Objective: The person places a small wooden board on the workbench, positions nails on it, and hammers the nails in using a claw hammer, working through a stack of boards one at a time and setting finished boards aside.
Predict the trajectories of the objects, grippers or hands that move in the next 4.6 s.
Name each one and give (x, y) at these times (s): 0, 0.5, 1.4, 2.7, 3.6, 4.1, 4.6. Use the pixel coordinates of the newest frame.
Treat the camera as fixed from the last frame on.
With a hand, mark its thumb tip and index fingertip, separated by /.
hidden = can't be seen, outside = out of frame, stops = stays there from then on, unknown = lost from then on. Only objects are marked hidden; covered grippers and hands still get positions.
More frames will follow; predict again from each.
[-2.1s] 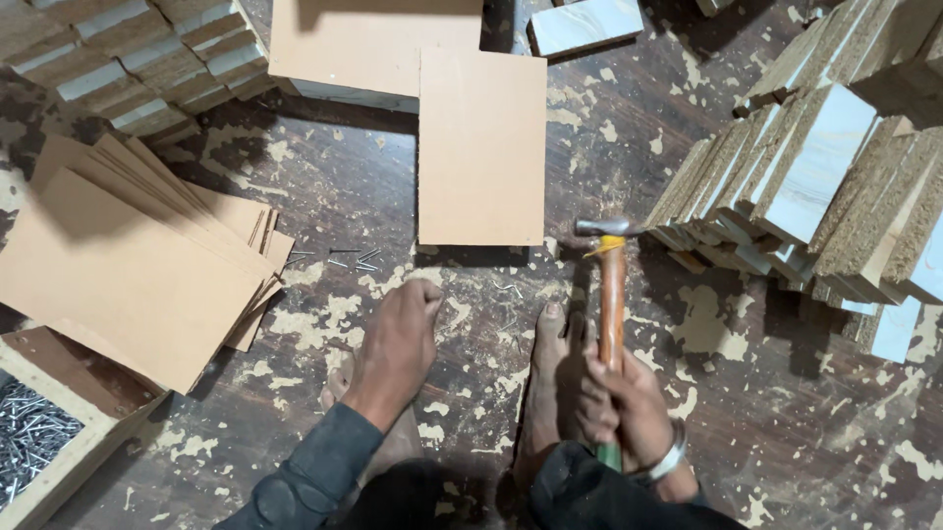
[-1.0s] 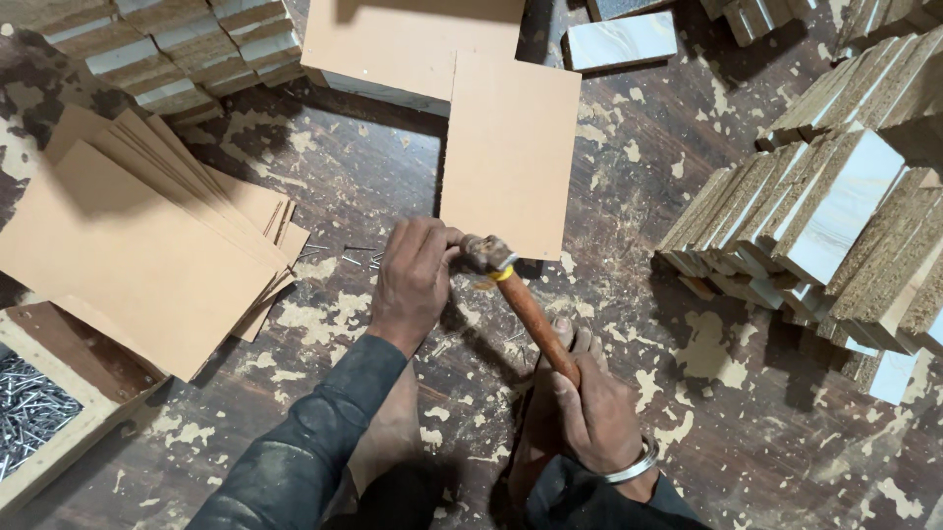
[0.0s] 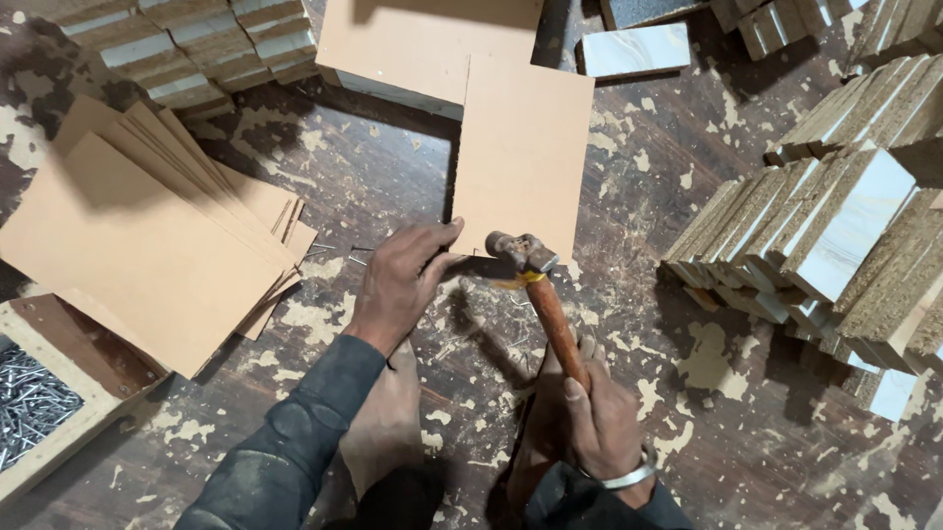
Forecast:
hammer with wooden handle: (557, 327) (539, 312) (614, 318) (669, 338) stops
thin tan board: (523, 159) (523, 159) (523, 159) (565, 264) (552, 244) (575, 221) (571, 191)
white-faced chipboard block: (853, 222) (853, 222) (853, 222) (853, 222) (841, 234) (618, 355) (555, 291)
left hand: (454, 260)/(459, 224) (452, 257)/(459, 229) (462, 261)/(456, 226) (517, 305)/(516, 278) (497, 305)/(507, 286) (507, 277)/(516, 259) (515, 258)/(510, 221)
right hand: (572, 377)/(570, 368) (566, 362)/(571, 358) (614, 370)/(607, 381) (600, 338)/(595, 313) (776, 283)/(827, 280) (659, 388)/(668, 369) (590, 312)/(609, 283)

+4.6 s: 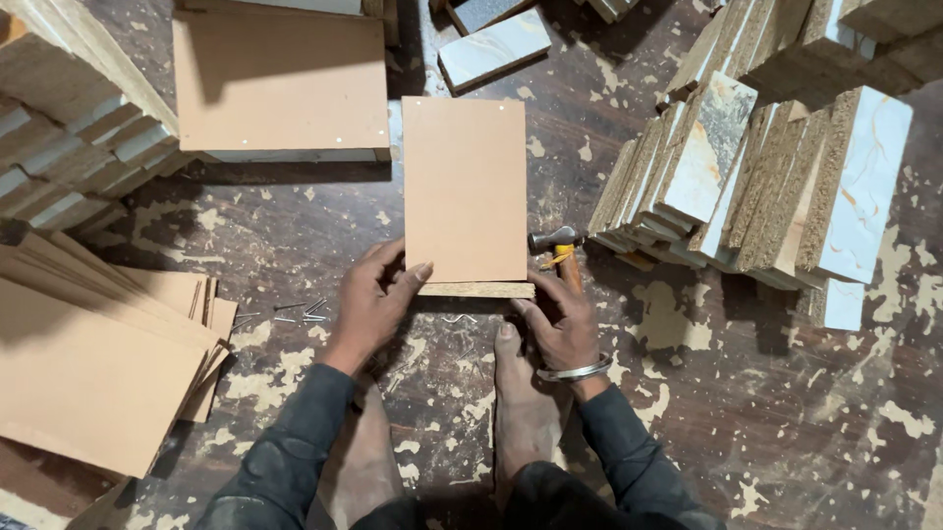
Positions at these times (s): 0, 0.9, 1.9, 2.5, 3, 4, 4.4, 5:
hammer with wooden handle: (569, 274) (569, 274) (569, 274) (572, 318) (581, 333) (578, 368) (598, 373) (604, 336)
left hand: (426, 271)/(415, 235) (410, 296)/(409, 277) (381, 301)/(394, 296) (456, 363)/(446, 348) (451, 353)/(454, 355) (502, 289)/(504, 283) (505, 290)/(506, 285) (466, 309)/(453, 275)
right hand: (519, 301)/(528, 268) (517, 293)/(532, 285) (514, 295)/(524, 283) (568, 337)/(594, 320) (586, 372)/(579, 354) (583, 425)/(593, 400) (593, 423)/(602, 403) (598, 364)/(613, 345)

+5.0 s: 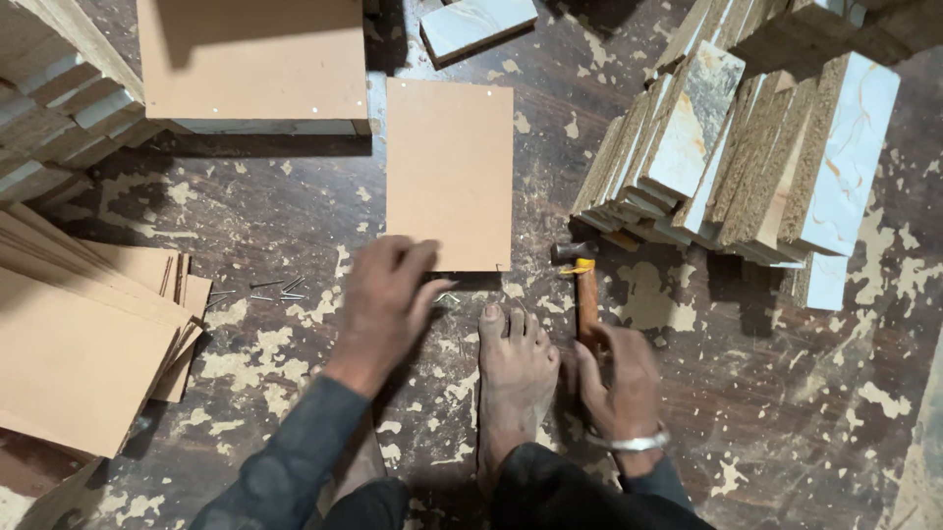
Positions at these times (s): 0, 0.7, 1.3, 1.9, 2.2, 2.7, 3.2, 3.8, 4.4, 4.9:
hammer with wooden handle: (586, 312) (580, 261) (580, 261) (591, 355) (568, 341) (595, 354) (547, 327) (582, 302) (482, 312) (504, 312)
left hand: (446, 285)/(433, 250) (362, 271)/(385, 258) (359, 272)/(379, 268) (361, 270)/(380, 267) (364, 277)/(380, 270) (363, 268)/(379, 268) (366, 272)/(379, 273) (368, 278)/(369, 250) (277, 306)/(260, 289) (271, 299)/(263, 275)
right hand: (580, 341)/(595, 322) (504, 266)/(514, 264) (505, 276)/(513, 268) (569, 371)/(571, 352) (576, 391)/(572, 390) (578, 386)/(579, 377) (568, 375)/(577, 359) (582, 359)/(589, 358) (507, 361)/(512, 342) (521, 365)/(527, 348)

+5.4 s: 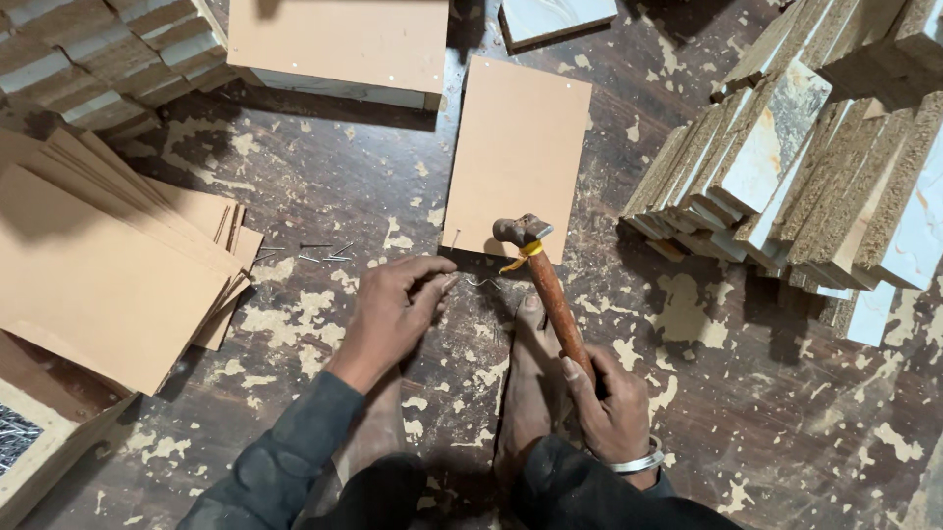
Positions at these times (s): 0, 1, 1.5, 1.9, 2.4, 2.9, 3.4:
hammer with wooden handle: (558, 309) (547, 300) (544, 295) (543, 297) (535, 303) (546, 300) (548, 298)
left hand: (440, 281)/(448, 266) (451, 242)/(451, 227) (452, 235)/(446, 226) (453, 235)/(450, 225) (449, 234)/(447, 226) (449, 238)/(450, 228) (456, 251)/(450, 226)
right hand: (569, 363)/(573, 349) (573, 354)/(572, 340) stops

